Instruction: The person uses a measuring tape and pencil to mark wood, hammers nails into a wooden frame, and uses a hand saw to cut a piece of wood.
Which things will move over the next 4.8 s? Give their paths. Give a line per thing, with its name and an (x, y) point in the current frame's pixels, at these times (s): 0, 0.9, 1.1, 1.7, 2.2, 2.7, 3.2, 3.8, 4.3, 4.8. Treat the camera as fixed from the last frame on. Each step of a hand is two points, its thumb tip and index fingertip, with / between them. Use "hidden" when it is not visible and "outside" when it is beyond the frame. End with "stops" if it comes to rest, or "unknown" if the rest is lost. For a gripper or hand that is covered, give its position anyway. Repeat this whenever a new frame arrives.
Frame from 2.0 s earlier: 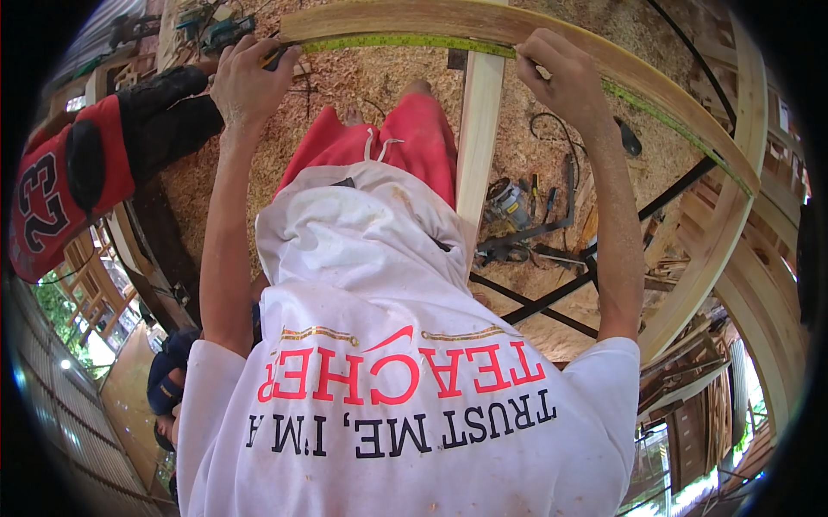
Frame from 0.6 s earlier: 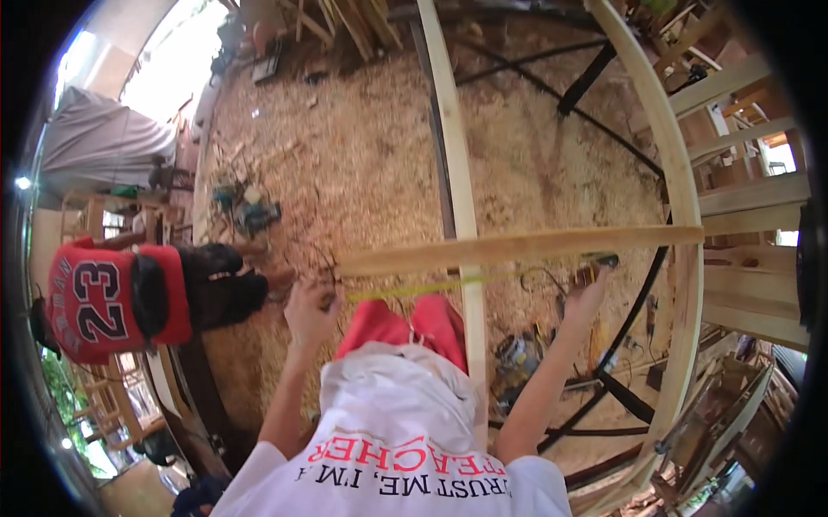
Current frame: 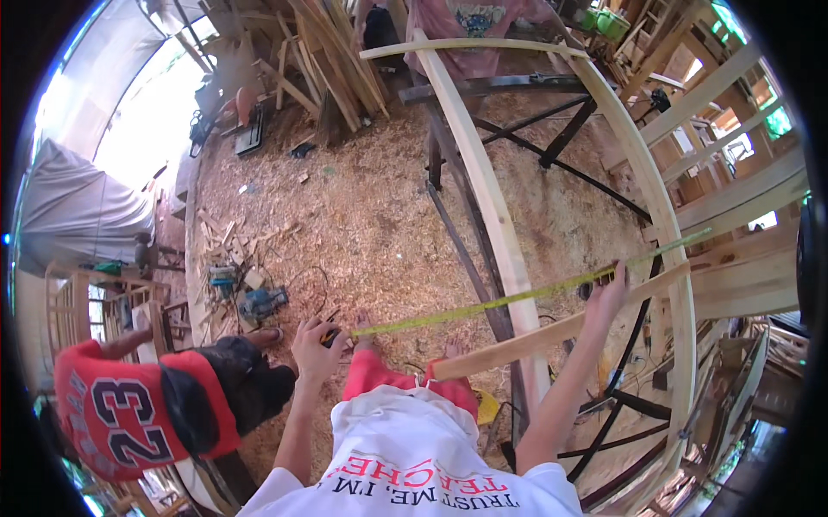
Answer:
yellow tape measure: (330, 336) (299, 121) (336, 79) (361, 57) (374, 41) (377, 43) stops
yellow and black pencil: hidden (514, 94) (526, 72) (514, 55) (503, 41) (463, 48) (455, 52) stops
left hand: (342, 337)/(334, 330) (308, 130)/(302, 133) (342, 88)/(335, 90) (363, 71)/(358, 71) (363, 76)/(354, 77) (359, 71)/(350, 70) (356, 72)/(346, 73) (356, 72)/(342, 72) stops
right hand: (622, 263)/(617, 260) (522, 83)/(518, 87) (525, 69)/(522, 71) (537, 68)/(535, 69) (506, 39)/(505, 39) (457, 50)/(456, 47) (452, 53)/(450, 51) stops

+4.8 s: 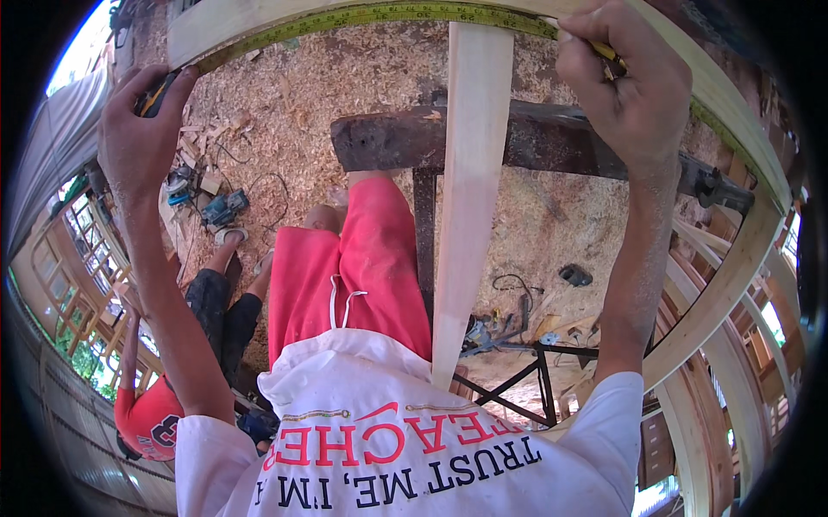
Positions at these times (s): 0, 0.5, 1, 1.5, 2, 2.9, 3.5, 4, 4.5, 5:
yellow tape measure: (154, 94) (155, 93) (125, 157) (71, 215) (47, 244) (575, 202) (595, 182) (604, 173) stops
yellow and black pencil: (599, 49) (596, 45) hidden hidden hidden hidden outside hidden hidden hidden
handful of nails: hidden hidden hidden hidden hidden hidden hidden (381, 328) (312, 308) (341, 406)
left hand: (188, 74)/(160, 72) (192, 73)/(162, 70) (171, 128)/(162, 126) (105, 178)/(91, 180) (59, 208)/(59, 205) (606, 220)/(587, 185) (616, 166)/(621, 115) (441, 296)/(442, 307) (342, 298)/(335, 303) (362, 408)/(355, 409)
right hand: (578, 48)/(580, 43) (577, 45)/(577, 43) (637, 78)/(637, 62) (502, 134)/(533, 97) (307, 217)/(357, 189) (649, 253)/(648, 228) outside unknown

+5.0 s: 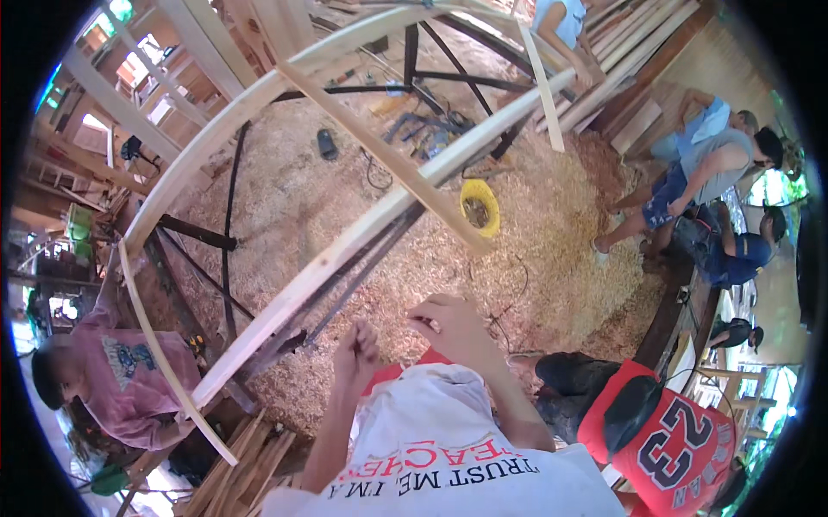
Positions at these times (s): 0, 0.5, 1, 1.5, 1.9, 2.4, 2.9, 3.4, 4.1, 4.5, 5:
handful of nails: (358, 346) (484, 242) (464, 170) (424, 153) (417, 121) (402, 105) (408, 96) (408, 95) (424, 93) (403, 140) hidden
left hand: (356, 325)/(361, 329) (470, 225)/(476, 219) (428, 175)/(441, 155) (397, 163)/(398, 142) (391, 135)/(385, 122) (385, 110)/(385, 100) (384, 103)/(396, 93) (391, 101)/(392, 96) (409, 90)/(421, 89) (391, 140)/(391, 136) (425, 209)/(411, 225)
right hand: (413, 323)/(414, 314) (501, 252)/(502, 244) (485, 164)/(479, 156) (432, 121)/(431, 120) (425, 114)/(420, 108) (413, 105)/(413, 103) (417, 97)/(406, 91) (417, 86)/(407, 80) (413, 75)/(408, 72) (392, 26)/(392, 27) outside

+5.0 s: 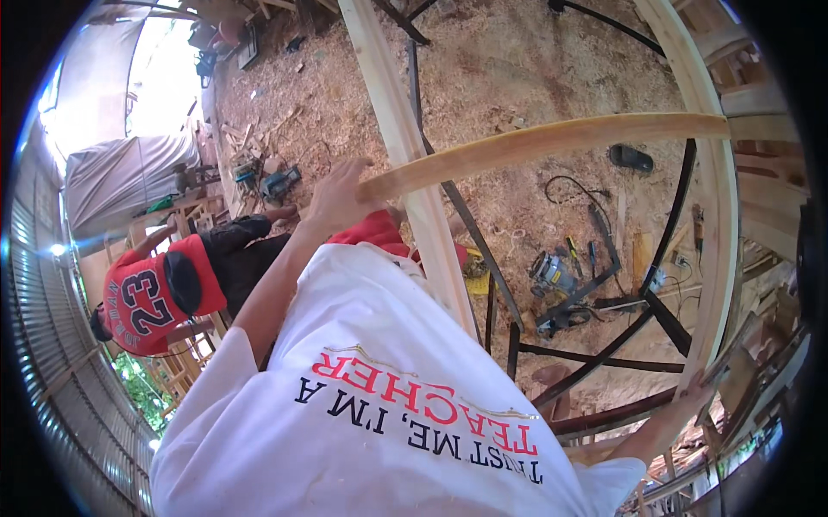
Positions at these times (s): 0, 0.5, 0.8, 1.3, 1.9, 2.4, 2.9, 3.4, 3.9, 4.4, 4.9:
claw hammer with wooden handle: hidden hidden (513, 308) (471, 289) (470, 295) (465, 305) (464, 323) (464, 316) (460, 314) (454, 309) (438, 296)
left hand: (384, 192)/(372, 166) (392, 193)/(388, 164) (397, 189)/(390, 159) (398, 185)/(394, 154) (398, 182)/(394, 152) (397, 180)/(391, 150) (398, 178)/(389, 147) (399, 174)/(389, 146) (396, 172)/(387, 143) (390, 162)/(384, 142) (383, 157)/(380, 151)
right hand: (723, 388)/(720, 383) (663, 326)/(668, 323) (528, 272)/(519, 274) (467, 237)/(467, 248) (464, 231)/(465, 244) (461, 230)/(461, 243) (457, 234)/(456, 240) (462, 225)/(463, 233) (458, 226)/(457, 235) (459, 231)/(459, 239) (455, 241)/(456, 249)

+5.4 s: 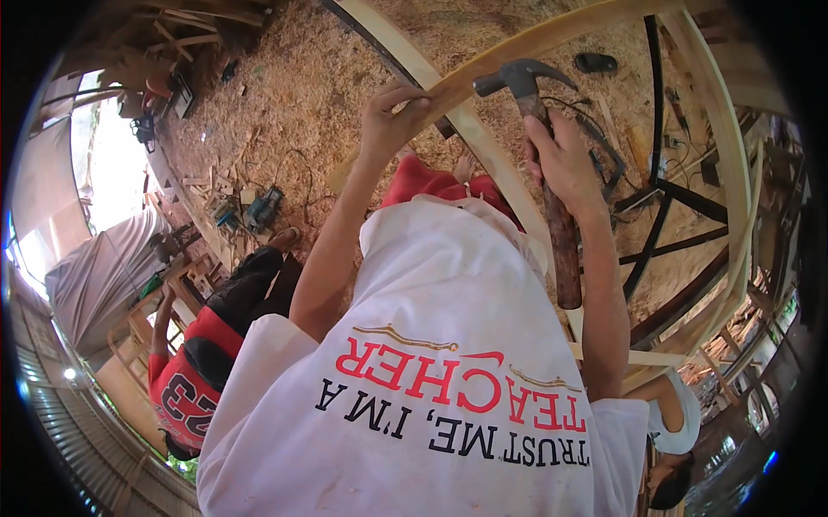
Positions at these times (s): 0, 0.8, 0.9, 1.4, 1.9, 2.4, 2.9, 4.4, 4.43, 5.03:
claw hammer with wooden handle: (549, 174) (539, 198) (541, 197) (547, 200) (543, 203) (547, 173) (548, 187) (514, 190) (514, 189) (552, 208)
left hand: (422, 103)/(425, 95) (396, 96)/(407, 88) (397, 96)/(407, 87) (419, 88)/(422, 81) (401, 72)/(406, 69) (415, 87)/(417, 91) (404, 85)/(413, 84) (420, 81)/(425, 78) (420, 81)/(425, 78) (433, 91)/(437, 86)
right hand: (527, 121)/(531, 134) (517, 165)/(526, 164) (519, 166)/(528, 166) (529, 165)/(535, 168) (525, 159)/(527, 169) (527, 145)/(535, 142) (531, 143)/(534, 147) (489, 148)/(499, 148) (489, 147)/(499, 147) (537, 168)/(539, 173)

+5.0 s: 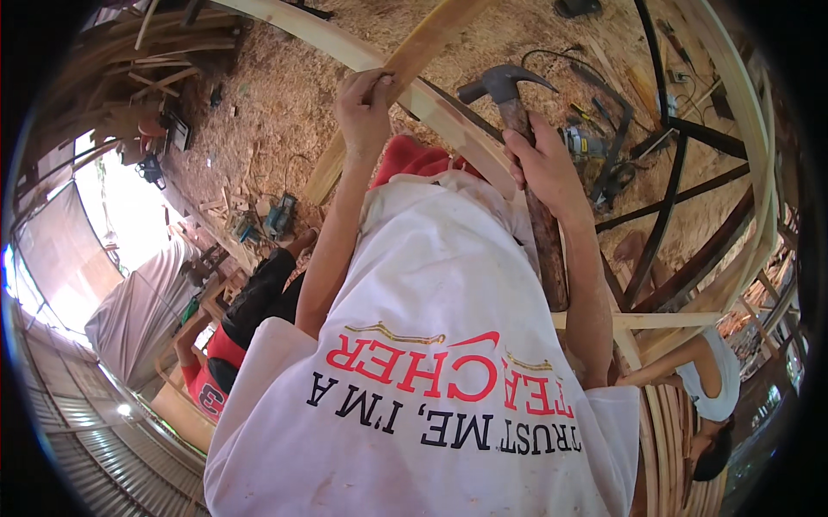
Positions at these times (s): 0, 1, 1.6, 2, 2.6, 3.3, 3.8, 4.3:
claw hammer with wooden handle: (533, 174) (534, 168) (512, 129) (463, 119) (483, 88) (437, 108) (444, 93) (526, 123)
left hand: (383, 79)/(385, 73) (384, 86)/(384, 76) (396, 84)/(394, 76) (399, 83)/(396, 76) (367, 80)/(367, 70) (347, 85)/(348, 81) (342, 88)/(344, 86) (311, 97)/(314, 96)
right hand: (507, 134)/(512, 139) (514, 128)/(516, 138) (500, 142)/(514, 138) (458, 136)/(475, 127) (449, 137)/(479, 120) (431, 131)/(451, 120) (426, 122)/(447, 97) (505, 106)/(516, 115)

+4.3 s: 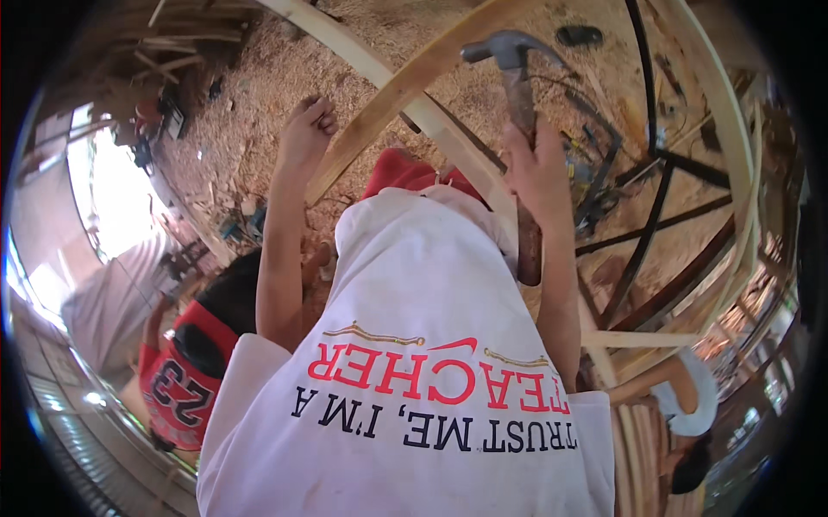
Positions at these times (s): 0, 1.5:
claw hammer with wooden handle: (524, 145) (308, 128)
left hand: (320, 99)/(323, 98) (295, 129)/(302, 129)
right hand: (507, 127)/(515, 137) (282, 149)/(302, 127)

